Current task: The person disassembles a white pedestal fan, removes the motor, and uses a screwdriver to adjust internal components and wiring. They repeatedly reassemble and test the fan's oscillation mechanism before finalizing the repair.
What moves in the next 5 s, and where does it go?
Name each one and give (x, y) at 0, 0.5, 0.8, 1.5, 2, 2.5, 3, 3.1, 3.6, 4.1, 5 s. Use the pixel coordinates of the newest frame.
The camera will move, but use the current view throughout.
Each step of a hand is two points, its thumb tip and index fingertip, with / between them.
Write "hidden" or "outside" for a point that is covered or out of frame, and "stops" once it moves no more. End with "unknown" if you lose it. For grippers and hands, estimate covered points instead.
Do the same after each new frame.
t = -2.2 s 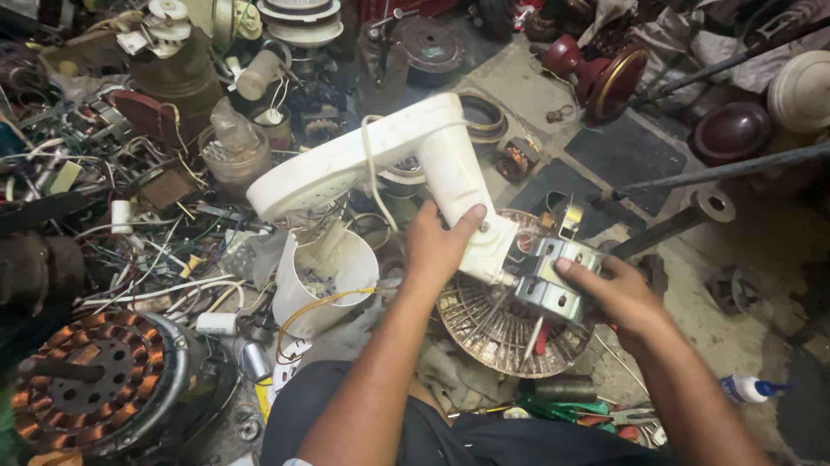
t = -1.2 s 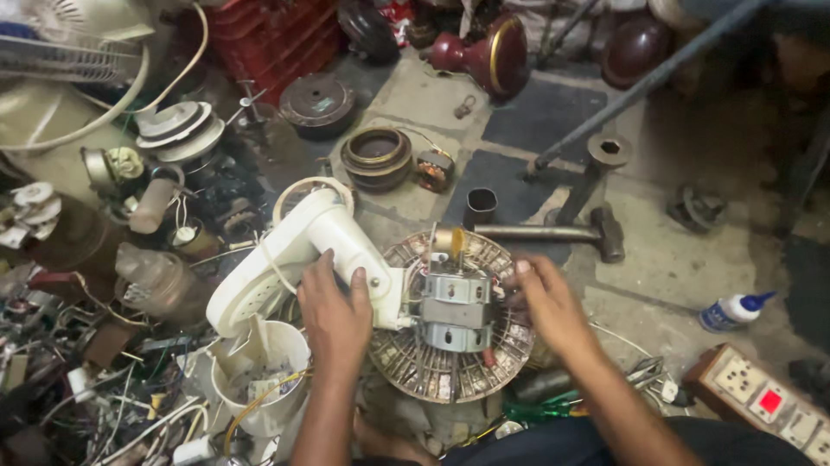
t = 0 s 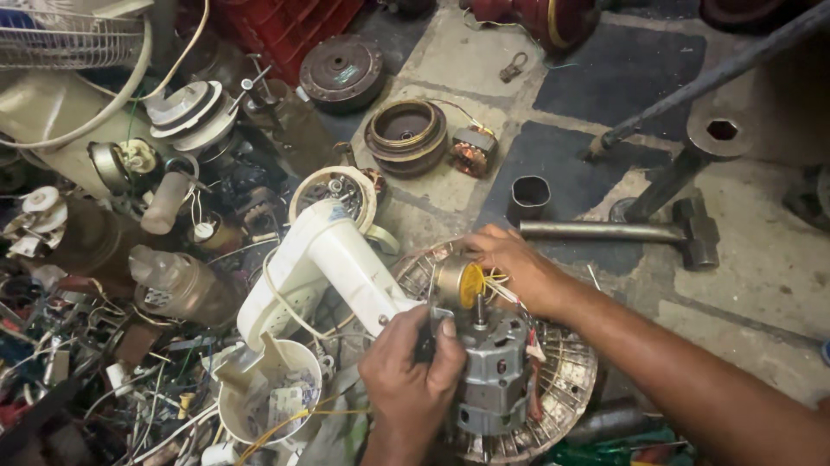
silver cylindrical capacitor: hidden (534, 255) (520, 259) (496, 258) (487, 253) stops
left hand: (447, 320)/(431, 308) (448, 317)/(434, 305) (446, 312)/(429, 306) (452, 315)/(438, 306) (455, 305)/(443, 297) (445, 304)/(438, 294) (538, 382)/(481, 291) (519, 406)/(483, 284) (471, 426)/(477, 302) (491, 422)/(489, 310) (472, 420)/(470, 418)
right hand: (483, 303)/(457, 269) (534, 273)/(541, 244) (525, 279)/(523, 235) (508, 277)/(497, 239) (526, 282)/(531, 306) (531, 282)/(533, 297) (560, 286)/(561, 277) (558, 310)/(565, 276) (551, 325)/(549, 292) (537, 270)/(529, 260) outside/(741, 465)

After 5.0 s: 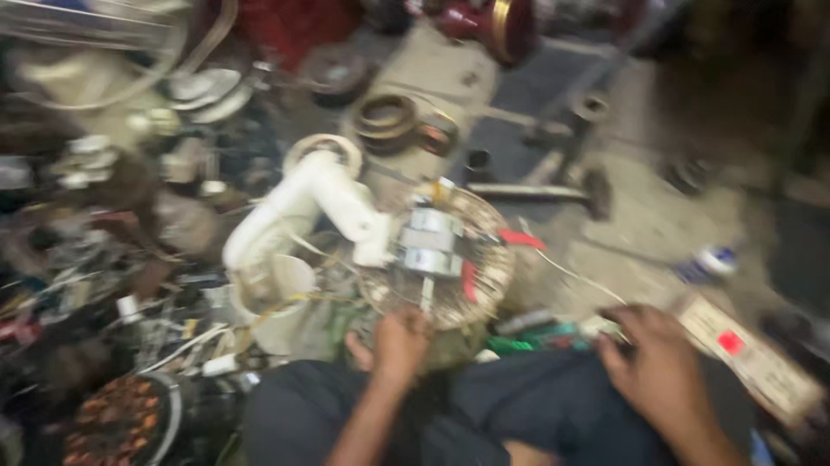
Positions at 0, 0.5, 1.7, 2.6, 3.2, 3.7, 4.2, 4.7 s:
left hand: (426, 317)/(424, 320) (418, 305)/(405, 303) (490, 385)/(495, 360) (486, 393)/(491, 374) outside/(534, 451) (357, 355)/(360, 346) (494, 314)/(494, 315) (505, 326)/(504, 318)
right hand: (598, 340)/(604, 313) (802, 372)/(812, 359) (621, 345)/(622, 321) (776, 384)/(787, 349) (797, 464)/(793, 453) (674, 384)/(677, 369) (707, 422)/(714, 407) (714, 392)/(716, 378)

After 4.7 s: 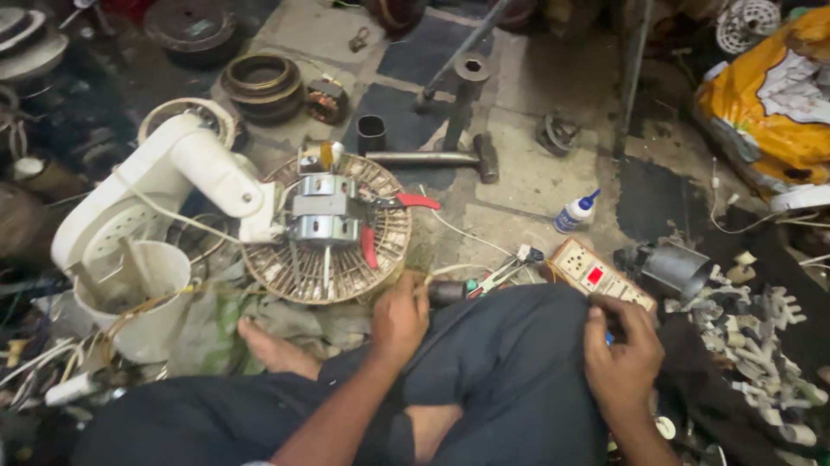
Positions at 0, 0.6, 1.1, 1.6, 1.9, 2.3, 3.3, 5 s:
white fan body with motor: (239, 189) (239, 189) (239, 189) (239, 189) (239, 189) (239, 189) (239, 189) (256, 193)
white power cord: (447, 269) (451, 274) (452, 257) (523, 283) (536, 287) (523, 298) hidden (491, 276)
left hand: (421, 289)/(419, 282) (418, 299)/(418, 290) (412, 311)/(415, 291) (425, 330)/(428, 305) (469, 241)/(479, 223) (460, 232)/(473, 229) (466, 293)/(466, 286) (115, 247)/(84, 210)
right hand: (596, 309)/(597, 297) (517, 204)/(517, 190) (494, 225)/(484, 216) (628, 257)/(655, 241) (612, 260)/(630, 250) (607, 267)/(620, 255) unknown

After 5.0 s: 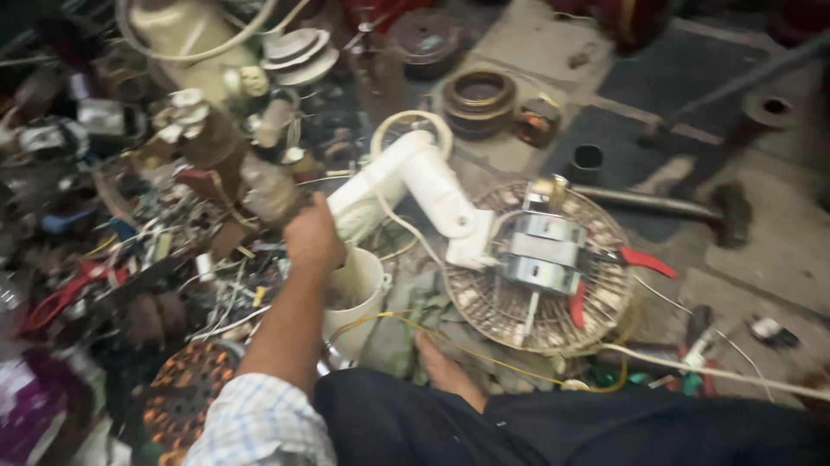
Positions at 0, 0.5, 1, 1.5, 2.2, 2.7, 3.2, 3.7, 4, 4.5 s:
white fan body with motor: (451, 211) (452, 207) (456, 217) (450, 211) (442, 214) (441, 205) (437, 205) (437, 205) (438, 205) (434, 200)
white power cord: (713, 373) (710, 369) hidden hidden (681, 382) (681, 382) (681, 382) (681, 382) hidden hidden
left hand: (332, 238)/(319, 203) (336, 234)/(317, 208) (342, 242)/(326, 214) (329, 237)/(318, 211) (337, 243)/(319, 212) (341, 241)/(325, 211) (341, 244)/(324, 212) (342, 244)/(325, 213) (342, 244)/(327, 213) (356, 239)/(334, 200)
right hand: (524, 350)/(525, 327) outside unknown

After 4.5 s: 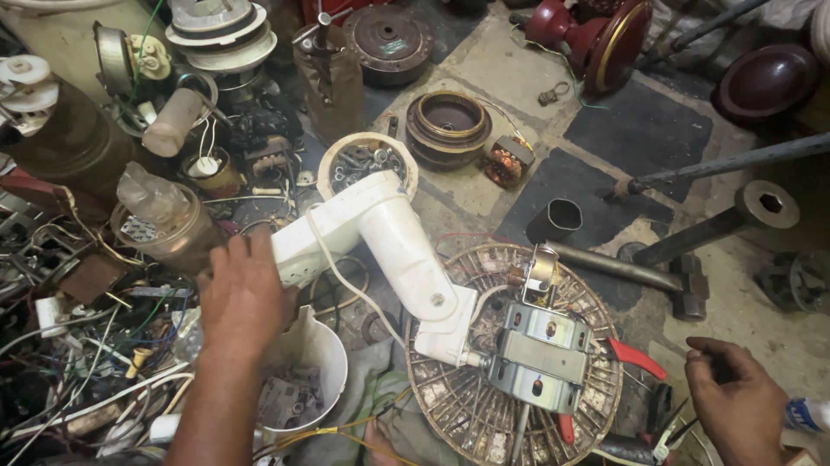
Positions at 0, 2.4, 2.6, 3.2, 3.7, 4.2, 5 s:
white fan body with motor: (425, 282) outside outside (457, 324) (441, 300) (430, 308) (439, 301)
white power cord: hidden (693, 440) (683, 440) (668, 433) (605, 421) (619, 415) (619, 415)
left hand: (292, 294)/(264, 240) (237, 298)/(207, 274) (383, 328)/(369, 297) (409, 311)/(378, 292) (396, 288)/(370, 287) (419, 274)/(418, 272) (418, 272)/(410, 264)
right hand: (694, 356)/(696, 348) outside/(817, 464) outside/(771, 465) (729, 401)/(736, 389) (629, 386)/(619, 368) (627, 381)/(623, 365) (700, 346)/(695, 337)

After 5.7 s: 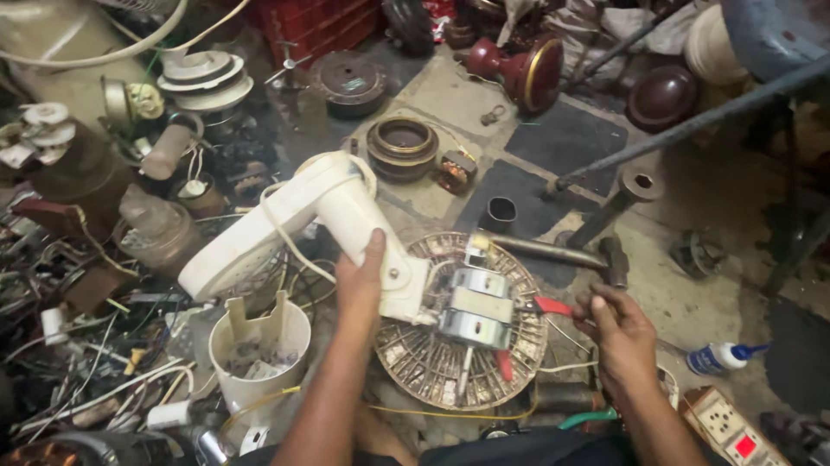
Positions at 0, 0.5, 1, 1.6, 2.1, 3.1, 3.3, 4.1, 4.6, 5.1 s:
white fan body with motor: (383, 259) (354, 251) (378, 311) (391, 462) outside (552, 384) (565, 400) outside (439, 349) (476, 310)
left hand: (373, 236)/(375, 234) (431, 240)/(415, 207) (452, 278)/(456, 227) (419, 254)/(440, 221) (477, 263)/(475, 227) (524, 260)/(498, 236) (519, 260)/(495, 238) (455, 256)/(466, 254) (453, 270)/(413, 250) (414, 293)/(390, 272)
right hand: (595, 301)/(591, 289) (500, 232)/(493, 223) (537, 308)/(528, 295) (532, 345)/(517, 330) (567, 457)/(532, 465) (633, 415)/(590, 381) (636, 422)/(598, 379) outside (536, 441)/(495, 446) (534, 420)/(510, 402)

